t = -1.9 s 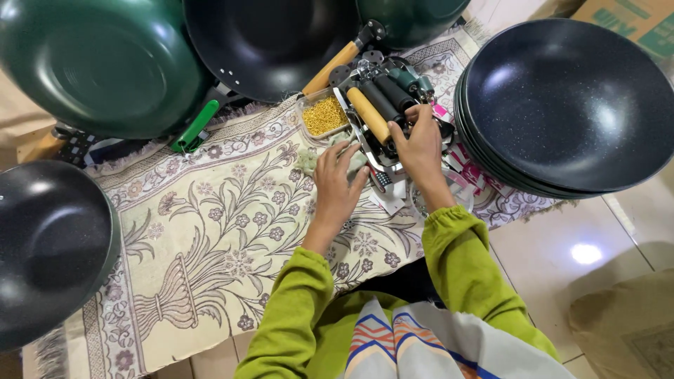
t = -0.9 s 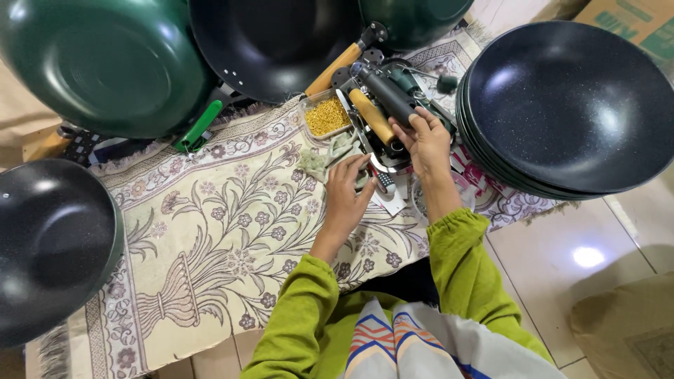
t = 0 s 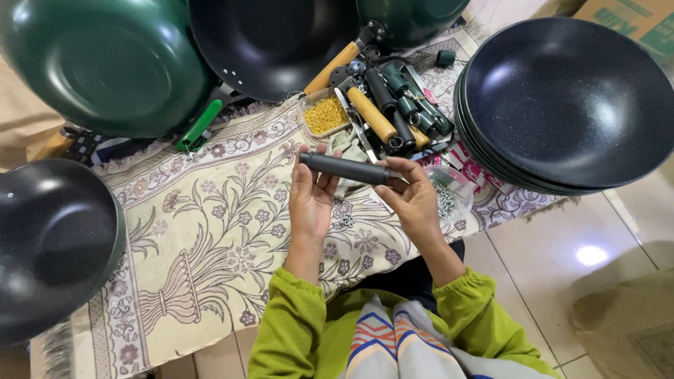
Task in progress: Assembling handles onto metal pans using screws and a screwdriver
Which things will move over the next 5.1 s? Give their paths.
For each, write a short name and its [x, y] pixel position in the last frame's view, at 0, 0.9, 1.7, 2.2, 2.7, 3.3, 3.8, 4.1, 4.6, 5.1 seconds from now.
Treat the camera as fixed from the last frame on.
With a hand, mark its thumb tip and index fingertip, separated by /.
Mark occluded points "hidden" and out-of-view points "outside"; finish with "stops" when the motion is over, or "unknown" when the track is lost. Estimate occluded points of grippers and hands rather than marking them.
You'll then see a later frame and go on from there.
black cylindrical pan handle: [343, 168] [349, 198] [366, 182] [370, 195] stops
left hand: [300, 166]/[303, 146] [313, 185]/[316, 169] [351, 180]/[350, 159] [363, 166]/[365, 147] [364, 159]/[367, 143] [364, 163]/[366, 147] [362, 164]/[364, 148] [361, 165]/[365, 149] [358, 161]/[363, 147] [358, 150]/[360, 140]
right hand: [377, 192]/[391, 162] [359, 215]/[359, 189] [371, 219]/[366, 192] [396, 136]/[400, 122] [405, 101]/[412, 99] [409, 88]/[411, 92] [410, 103]/[408, 101] [417, 90]/[416, 79] [417, 72]/[423, 65] [422, 67]/[427, 66]

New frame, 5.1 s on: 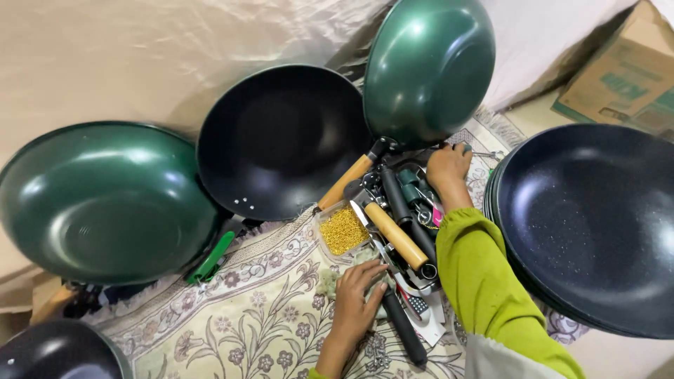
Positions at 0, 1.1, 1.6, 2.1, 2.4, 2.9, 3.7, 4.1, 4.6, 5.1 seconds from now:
green end cap with metal eye bolt: [463, 149] [465, 186] [430, 191] [385, 302] [350, 293] [409, 264] hidden hidden hidden hidden
pink and white paper tag: [436, 216] [436, 216] [436, 216] [436, 216] [436, 216] [436, 216] [436, 216] [436, 216] [436, 216] [431, 233]
left hand: [385, 283]/[385, 265] [388, 285]/[388, 267] [379, 277]/[370, 253] [348, 279]/[349, 263] [330, 285]/[332, 274] [386, 269]/[377, 247] [412, 260]/[394, 231] [408, 263]/[393, 235] [405, 264]/[391, 236] [405, 269]/[391, 240]
right hand: [436, 161]/[439, 156] [416, 157]/[413, 154] [369, 194]/[354, 187] [326, 290]/[308, 284] [346, 302]/[345, 275] [396, 273]/[402, 246] [452, 219]/[455, 197] [444, 221]/[440, 195] [402, 225]/[406, 201] [419, 227]/[417, 211]

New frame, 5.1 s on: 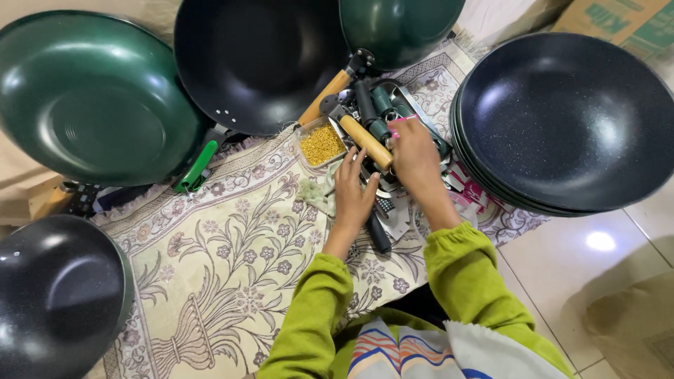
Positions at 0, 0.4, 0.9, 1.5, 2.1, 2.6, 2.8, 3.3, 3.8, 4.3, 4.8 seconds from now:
green end cap with metal eye bolt: hidden hidden [411, 139] [401, 135] [411, 144] [405, 130] [403, 134] [351, 259] [316, 267] [360, 246] [365, 230]
left hand: [377, 175]/[365, 148] [391, 177]/[382, 150] [390, 181]/[382, 154] [399, 180]/[390, 151] [400, 180]/[391, 151] [407, 183]/[401, 156] [393, 175]/[366, 147] [368, 259]/[357, 232] [306, 266]/[315, 250] [338, 252]/[334, 231] [348, 238]/[346, 216]
right hand: [394, 141]/[392, 125] [434, 158]/[432, 152] [418, 153]/[418, 143] [416, 147]/[411, 128] [440, 164]/[432, 140] [466, 164]/[459, 143] [476, 175]/[468, 153] [400, 206]/[385, 187] [340, 286]/[339, 265] [370, 269]/[372, 257] [374, 250]/[369, 241]

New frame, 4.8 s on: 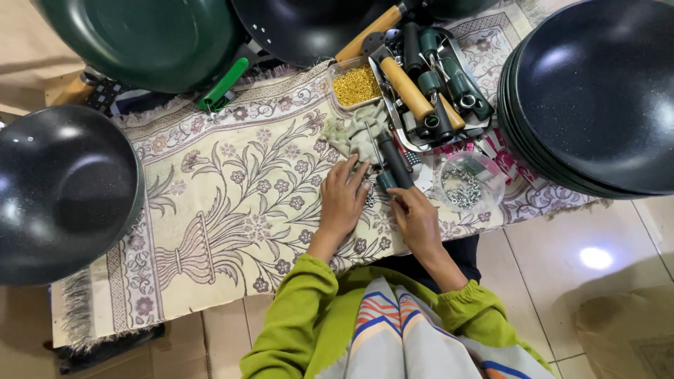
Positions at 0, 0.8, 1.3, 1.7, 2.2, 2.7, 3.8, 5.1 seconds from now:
left hand: [368, 183]/[369, 162] [370, 184]/[368, 160] [374, 185]/[366, 159] [370, 180]/[363, 155] [370, 182]/[361, 158] [376, 154]/[371, 134] [444, 99]/[450, 97] [449, 98]/[445, 99]
right hand: [391, 201]/[388, 190] [389, 199]/[387, 186] [387, 200]/[386, 187] [386, 201]/[386, 190] [434, 110]/[439, 99] [457, 89]/[454, 79] [468, 86]/[465, 75] [454, 101]/[455, 91]

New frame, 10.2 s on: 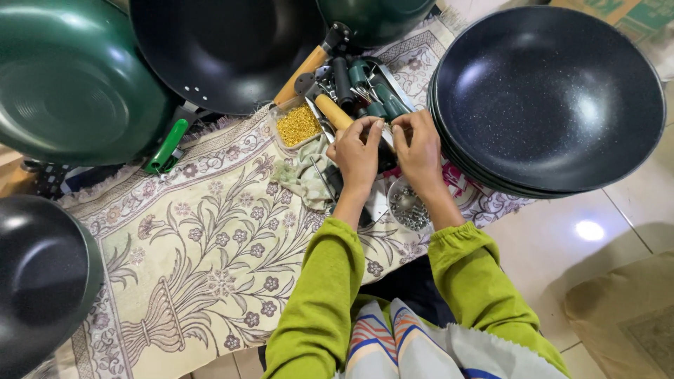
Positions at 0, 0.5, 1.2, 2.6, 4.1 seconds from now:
pink and white paper tag: [385, 137] [373, 140] [371, 178] [379, 204] hidden
left hand: [381, 122]/[379, 119] [359, 127]/[362, 125] [364, 160]/[365, 150] [368, 176]/[367, 170] [399, 163]/[388, 135]
right hand: [396, 128]/[396, 124] [399, 131]/[395, 124] [370, 168]/[367, 160] [365, 172]/[366, 167] [463, 154]/[468, 139]

